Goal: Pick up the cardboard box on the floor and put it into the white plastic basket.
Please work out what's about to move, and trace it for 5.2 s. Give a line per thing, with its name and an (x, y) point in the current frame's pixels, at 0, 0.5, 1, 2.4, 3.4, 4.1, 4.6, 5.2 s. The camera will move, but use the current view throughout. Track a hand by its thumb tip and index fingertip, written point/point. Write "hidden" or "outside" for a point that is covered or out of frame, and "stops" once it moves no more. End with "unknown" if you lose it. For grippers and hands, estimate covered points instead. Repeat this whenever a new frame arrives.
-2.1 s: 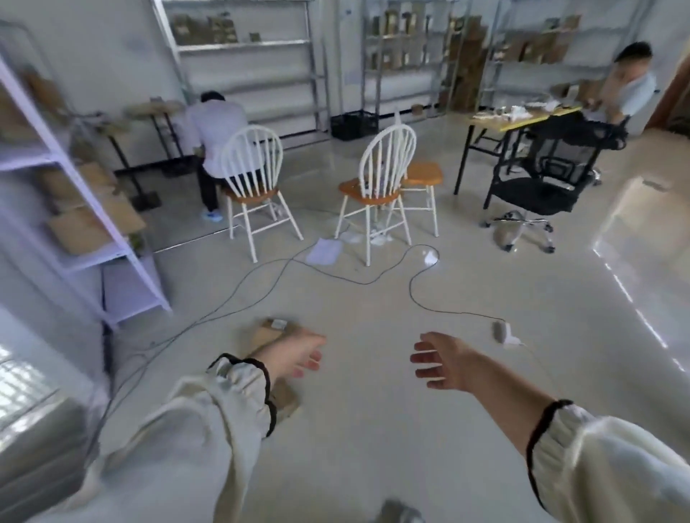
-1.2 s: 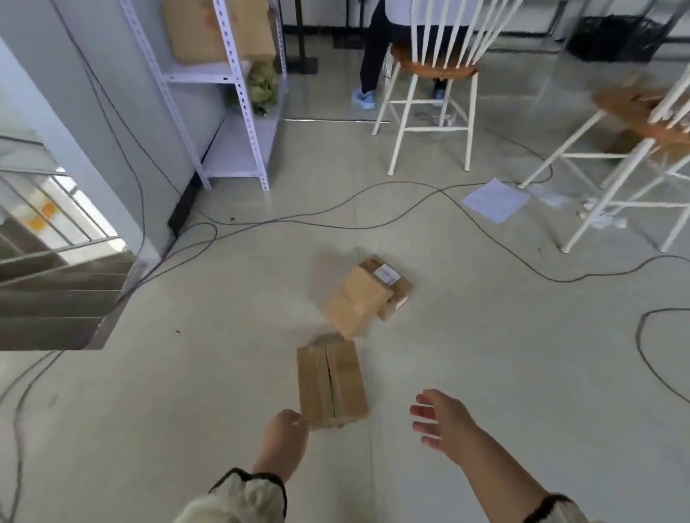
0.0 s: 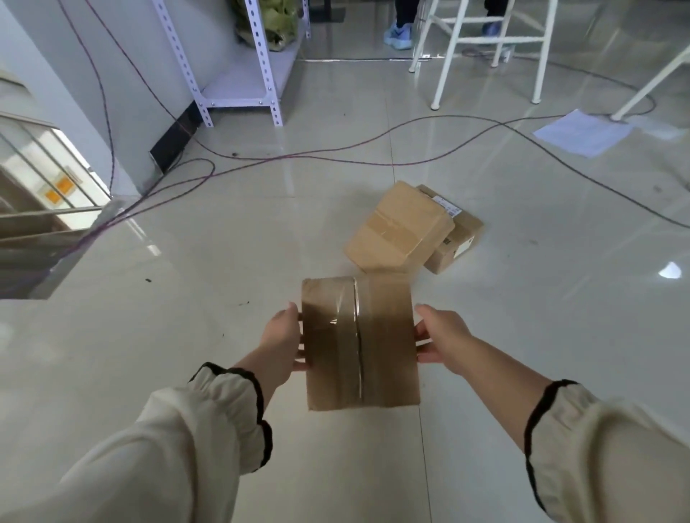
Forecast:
cardboard box with twine knot: (360, 342) (366, 339) (376, 391) (388, 368) outside hidden hidden hidden
left hand: (292, 303)/(310, 321) (311, 320)/(323, 335) (327, 387)/(323, 373) (348, 355)/(340, 354) unknown
right hand: (416, 310)/(411, 333) (416, 307)/(406, 328) (416, 392)/(417, 383) (433, 362)/(445, 385) unknown

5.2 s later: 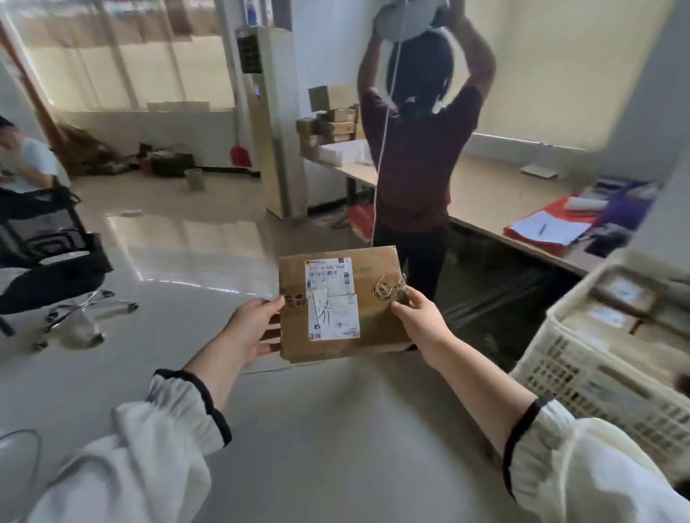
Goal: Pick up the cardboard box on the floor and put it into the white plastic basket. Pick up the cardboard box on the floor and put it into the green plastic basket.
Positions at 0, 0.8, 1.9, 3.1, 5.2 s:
cardboard box with twine knot: (344, 303) outside outside (629, 314) hidden
left hand: (286, 296)/(288, 307) (673, 272)/(663, 279) outside (591, 290)/(584, 293) outside
right hand: (392, 305)/(382, 286) outside outside (662, 330)/(666, 331) outside

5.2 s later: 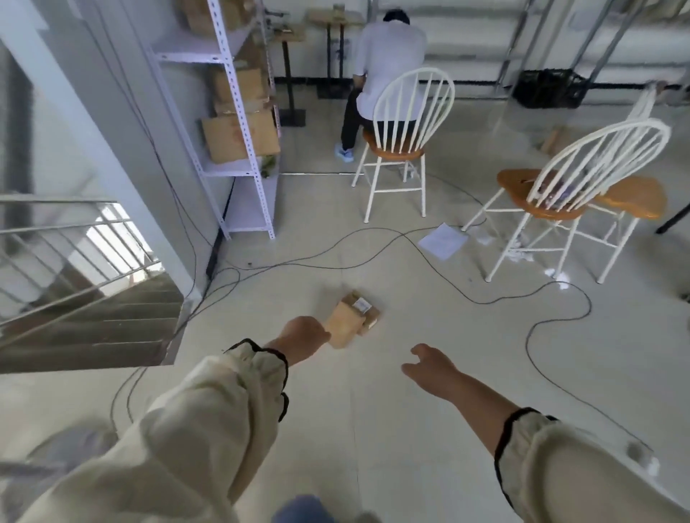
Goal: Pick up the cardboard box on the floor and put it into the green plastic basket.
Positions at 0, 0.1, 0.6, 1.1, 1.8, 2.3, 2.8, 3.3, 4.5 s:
cardboard box labeled 1100: (344, 322) (344, 322) (344, 322) (344, 323) (325, 320) (323, 332) (323, 331) (323, 331) (362, 196)
left hand: (327, 332)/(325, 342) (325, 321)/(322, 332) (338, 287)/(332, 290) (342, 303)/(335, 302) (322, 324)/(316, 325) (327, 350)/(318, 342) (333, 347)/(320, 340) (326, 338)/(317, 336) (360, 205)/(358, 199)
right hand: (402, 363)/(413, 348) (396, 346)/(405, 334) (381, 293)/(387, 293) (369, 311)/(368, 317) (332, 326)/(335, 316) (340, 337)/(339, 332) (341, 337)/(339, 329) (332, 334)/(333, 327) (378, 201)/(373, 193)

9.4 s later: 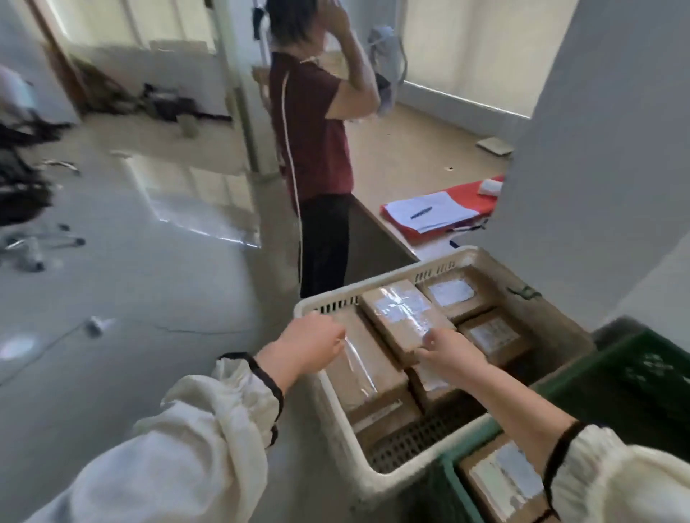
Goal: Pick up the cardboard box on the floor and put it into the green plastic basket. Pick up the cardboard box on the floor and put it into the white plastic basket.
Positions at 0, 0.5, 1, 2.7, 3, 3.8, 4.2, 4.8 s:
left hand: (343, 338)/(338, 338) outside outside outside outside outside unknown
right hand: (417, 346)/(421, 346) outside/(9, 436) outside outside outside outside outside outside

